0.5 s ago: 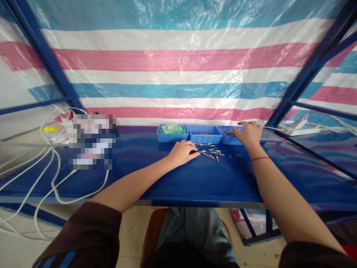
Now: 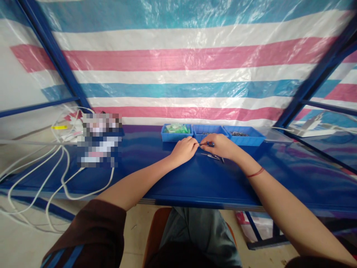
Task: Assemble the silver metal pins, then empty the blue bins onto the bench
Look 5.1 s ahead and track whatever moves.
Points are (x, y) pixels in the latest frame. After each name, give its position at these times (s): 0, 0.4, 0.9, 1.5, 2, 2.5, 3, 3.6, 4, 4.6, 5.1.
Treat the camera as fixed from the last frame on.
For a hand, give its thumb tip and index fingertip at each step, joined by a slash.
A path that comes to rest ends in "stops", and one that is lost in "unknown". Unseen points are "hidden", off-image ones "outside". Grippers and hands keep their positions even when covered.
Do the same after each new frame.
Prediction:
silver metal pin: (199, 144) (201, 141) (198, 137) (198, 136) (237, 126) hidden hidden hidden hidden hidden hidden
silver metal pin: hidden hidden hidden hidden hidden hidden hidden hidden (203, 149) (199, 138) (200, 138)
left hand: (198, 144)/(198, 147) (200, 140)/(199, 141) (199, 140)/(199, 140) (197, 138)/(196, 136) (198, 150)/(201, 145) (199, 150)/(203, 146) (201, 151)/(205, 145) (200, 149)/(202, 150) (200, 147)/(201, 148) (197, 139)/(197, 140) (199, 141)/(199, 144)
right hand: (202, 146)/(199, 148) (200, 142)/(199, 144) (199, 137)/(199, 137) (201, 138)/(200, 139) (242, 126)/(241, 125) (216, 147)/(210, 147) (214, 147)/(207, 147) (212, 153)/(206, 153) (210, 149)/(206, 152) (201, 138)/(200, 140) (201, 136)/(201, 139)

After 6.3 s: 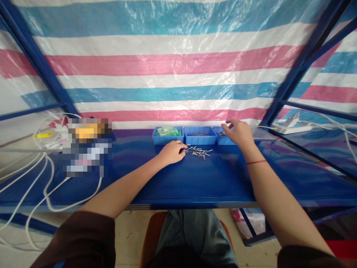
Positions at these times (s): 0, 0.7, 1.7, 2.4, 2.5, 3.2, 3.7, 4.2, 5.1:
silver metal pin: hidden hidden (192, 146) (189, 141) (189, 140) (190, 140) (204, 126) (215, 126) hidden
left hand: (185, 150)/(188, 149) (184, 151)/(187, 150) (189, 150)/(190, 148) (186, 141)/(188, 142) (186, 140)/(188, 142) (189, 143)/(190, 143) (188, 143)/(189, 140) (186, 148)/(186, 151) (188, 142)/(189, 142)
right hand: (224, 125)/(226, 123) (196, 148)/(193, 150) (198, 145)/(195, 148) (191, 142)/(191, 143) (192, 140)/(191, 140) (193, 139)/(191, 140) (210, 130)/(208, 131) (218, 127)/(216, 128) (189, 147)/(190, 150)

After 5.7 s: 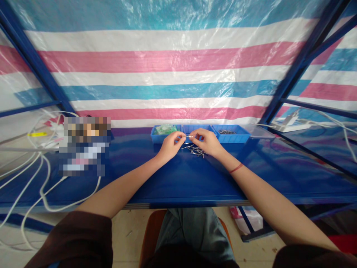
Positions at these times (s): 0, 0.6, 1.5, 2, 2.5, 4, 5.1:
silver metal pin: (187, 137) (221, 119) hidden hidden hidden hidden hidden
silver metal pin: hidden (187, 145) (189, 139) (187, 139) (187, 136) hidden hidden
left hand: (185, 138)/(185, 137) (185, 148)/(185, 146) (188, 142)/(187, 137) (186, 140)/(187, 139) (185, 138)/(186, 137) (184, 145)/(189, 143) (186, 138)/(187, 136)
right hand: (190, 137)/(189, 138) (223, 120)/(221, 119) (189, 142)/(187, 145) (189, 142)/(188, 144) (190, 138)/(189, 139) (191, 144)/(190, 145) (187, 141)/(187, 143)

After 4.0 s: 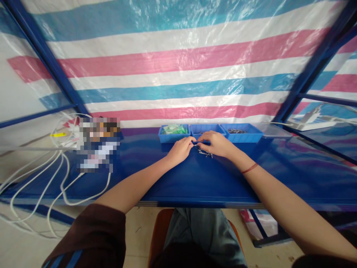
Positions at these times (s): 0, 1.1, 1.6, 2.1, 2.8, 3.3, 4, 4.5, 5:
silver metal pin: (195, 144) (194, 138) (194, 133) hidden hidden hidden hidden hidden hidden
silver metal pin: hidden hidden hidden hidden (194, 143) (196, 139) (195, 138) (194, 134) hidden
left hand: (192, 144)/(197, 142) (194, 137)/(195, 136) (191, 136)/(193, 135) (196, 149)/(198, 150) (192, 142)/(197, 140) (194, 140)/(194, 137) (193, 138)/(195, 137) (191, 137)/(192, 136) (197, 150)/(197, 150)
right hand: (199, 143)/(198, 145) (195, 140)/(195, 142) (197, 136)/(196, 137) (238, 124)/(241, 120) (196, 147)/(194, 148) (196, 141)/(195, 144) (195, 141)/(193, 144) (198, 134)/(197, 137) (234, 123)/(239, 119)

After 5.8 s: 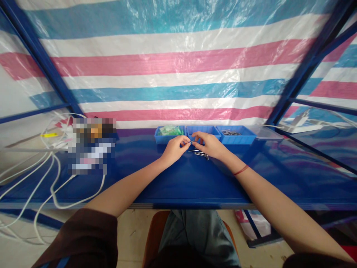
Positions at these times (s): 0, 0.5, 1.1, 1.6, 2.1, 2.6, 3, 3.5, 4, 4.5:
silver metal pin: (192, 141) (190, 138) (190, 137) (225, 121) hidden hidden hidden hidden hidden hidden
silver metal pin: hidden hidden hidden (195, 150) (193, 145) (193, 140) (192, 139) (192, 135) (220, 118) hidden
left hand: (190, 144)/(190, 142) (189, 139)/(188, 137) (188, 138)/(188, 137) (192, 150)/(192, 149) (191, 145)/(191, 147) (191, 141)/(191, 140) (190, 139)/(190, 140) (189, 138)/(189, 139) (193, 149)/(197, 148) (197, 154)/(200, 156)
right hand: (193, 143)/(191, 139) (190, 141)/(189, 143) (192, 139)/(190, 140) (227, 123)/(227, 125) (195, 147)/(195, 148) (193, 142)/(192, 143) (193, 142)/(191, 143) (195, 136)/(194, 137) (222, 120)/(220, 118) (215, 127)/(212, 126)

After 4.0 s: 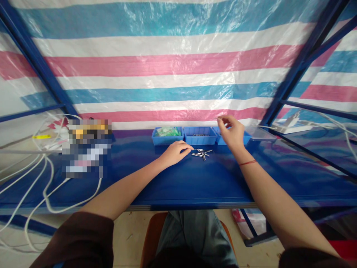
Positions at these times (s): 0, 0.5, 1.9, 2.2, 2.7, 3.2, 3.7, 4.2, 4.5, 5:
silver metal pin: hidden hidden (190, 141) (189, 137) (214, 121) hidden hidden hidden hidden hidden
silver metal pin: hidden hidden hidden hidden (194, 149) (190, 146) (188, 138) (189, 139) (188, 137) (213, 125)
left hand: (191, 150)/(194, 149) (194, 155)/(197, 157) (188, 141)/(188, 140) (188, 141)/(187, 140) (192, 152)/(191, 150) (187, 147)/(188, 149) (187, 140)/(188, 140) (190, 141)/(191, 141) (188, 140)/(188, 139) (190, 151)/(190, 148)
right hand: (219, 121)/(217, 119) (211, 128)/(209, 127) (191, 142)/(190, 144) (191, 138)/(191, 138) (218, 123)/(216, 122) (211, 131)/(209, 128) (189, 139)/(189, 138) (189, 139)/(189, 138) (190, 138)/(190, 138) (216, 126)/(215, 129)

